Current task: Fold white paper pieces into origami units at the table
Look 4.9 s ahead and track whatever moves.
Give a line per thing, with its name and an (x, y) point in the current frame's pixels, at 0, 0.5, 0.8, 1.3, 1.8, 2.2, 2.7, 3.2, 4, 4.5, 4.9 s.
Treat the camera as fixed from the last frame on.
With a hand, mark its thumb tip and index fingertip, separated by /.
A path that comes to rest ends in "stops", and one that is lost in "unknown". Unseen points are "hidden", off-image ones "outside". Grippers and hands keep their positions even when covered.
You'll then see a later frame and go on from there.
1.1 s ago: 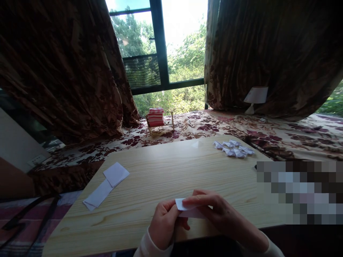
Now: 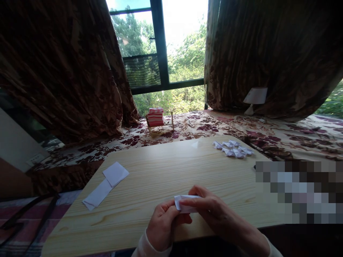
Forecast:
small white origami paper: (186, 203) (186, 202) (189, 203) (191, 211) (193, 211) (194, 209) (189, 200) (191, 207) (191, 206) (190, 210) (192, 208)
left hand: (185, 205)/(192, 204) (184, 204)/(190, 200) (185, 203)/(190, 204) (191, 199)/(203, 216) (194, 203)/(203, 214) (194, 204)/(202, 214) (193, 200)/(200, 207) (189, 198)/(202, 214) (190, 198)/(200, 203) (187, 198)/(198, 214) (189, 200)/(198, 216)
right hand: (193, 205)/(177, 202) (190, 205)/(176, 204) (196, 202)/(184, 190) (194, 202)/(190, 207) (193, 198)/(196, 204) (194, 190)/(196, 200) (191, 193)/(193, 200) (189, 192)/(193, 202) (191, 192)/(194, 200) (188, 195)/(191, 204) (188, 193)/(191, 203)

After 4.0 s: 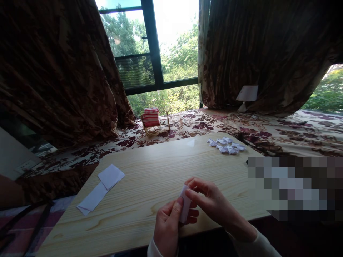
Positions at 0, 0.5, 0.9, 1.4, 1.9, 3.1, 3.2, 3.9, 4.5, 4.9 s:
small white origami paper: (185, 204) (184, 208) (186, 206) (182, 201) (187, 196) (181, 200) (181, 198) (185, 203) (186, 203) (184, 201)
left hand: (184, 196)/(194, 201) (181, 197)/(192, 211) (183, 198)/(192, 214) (179, 196)/(185, 209) (178, 204)/(183, 201) (176, 200)/(181, 199) (176, 198)/(181, 209) (180, 200)/(184, 221) (182, 203)/(187, 211) (179, 199)/(182, 217)
right hand: (184, 190)/(188, 198) (181, 193)/(185, 202) (182, 191)/(185, 201) (186, 181)/(187, 194) (188, 181)/(189, 190) (183, 197)/(176, 189) (183, 198)/(177, 185) (183, 195)/(177, 197) (180, 192)/(181, 202) (183, 195)/(186, 203)

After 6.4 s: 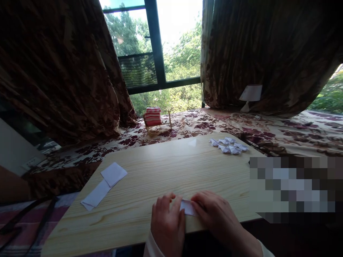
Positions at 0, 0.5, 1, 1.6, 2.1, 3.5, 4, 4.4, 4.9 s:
small white origami paper: (186, 207) (186, 204) (194, 208) (191, 217) (194, 222) (202, 231) (192, 219) (195, 222) (195, 212)
left hand: (181, 208)/(185, 201) (190, 224)/(195, 206) (193, 235)/(193, 210) (186, 233)/(192, 220) (181, 222)/(185, 226) (191, 237)/(197, 235) (182, 212)/(188, 236) (185, 213)/(187, 234) (186, 221)/(193, 213)
right hand: (194, 202)/(193, 208) (200, 217)/(186, 208) (215, 210)/(201, 206) (212, 234)/(192, 214) (202, 216)/(197, 214) (216, 222)/(206, 208) (208, 205)/(195, 198) (204, 212)/(195, 199) (202, 204)/(197, 208)

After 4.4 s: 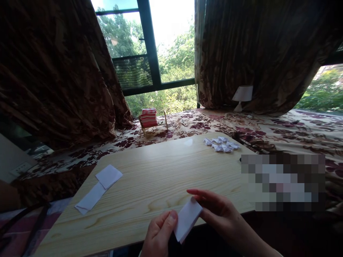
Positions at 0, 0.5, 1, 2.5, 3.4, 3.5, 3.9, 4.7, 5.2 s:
small white origami paper: (188, 218) (188, 209) (186, 216) (178, 214) (186, 213) (186, 211) (193, 211) (193, 217) (191, 220)
left hand: (177, 210)/(180, 231) (178, 217)/(185, 210) (169, 205)/(175, 219) (169, 197)/(172, 206) unknown
right hand: (196, 208)/(188, 197) (194, 201)/(190, 205) (192, 204)/(190, 211) (188, 235)/(184, 226) (197, 201)/(201, 209) (199, 200)/(204, 207) (196, 198)/(204, 203) (192, 208)/(187, 209) (195, 213)/(190, 212)

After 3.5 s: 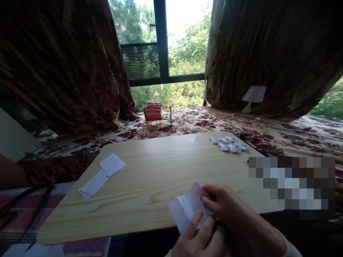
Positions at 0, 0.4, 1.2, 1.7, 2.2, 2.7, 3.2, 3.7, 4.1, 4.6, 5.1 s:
small white origami paper: (190, 207) (196, 207) (197, 214) (195, 216) (194, 216) (193, 216) (193, 216) (198, 214) (201, 211) (200, 212) (198, 213)
right hand: (204, 197)/(209, 205) (201, 195)/(208, 201) (197, 204)/(192, 205) (200, 210)/(195, 209) (198, 208)/(198, 210) (200, 208)/(201, 213) (200, 208)/(197, 209) (203, 205)/(199, 207) (214, 197)/(216, 206) (209, 195)/(210, 203) (201, 206)/(197, 206)

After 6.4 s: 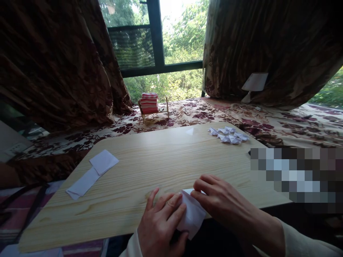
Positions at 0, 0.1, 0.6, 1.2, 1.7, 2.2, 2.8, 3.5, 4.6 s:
small white origami paper: (191, 213) (191, 213) (191, 214) (190, 215) (194, 217) (193, 213) (199, 213) (200, 208) (199, 209)
left hand: (181, 228)/(188, 207) (181, 228)/(189, 207) (181, 227)/(189, 208) (183, 227)/(189, 204) (187, 211)/(193, 194) (189, 219)/(191, 195) (191, 231)/(193, 203) (187, 229)/(190, 205) (190, 231)/(194, 212)
right hand: (194, 200)/(195, 203) (195, 203)/(195, 204) (196, 207)/(196, 207) (198, 205)/(197, 209) (200, 205)/(198, 208) (208, 207)/(197, 205) (202, 200)/(193, 193) (206, 203)/(201, 202) (200, 203)/(200, 204)

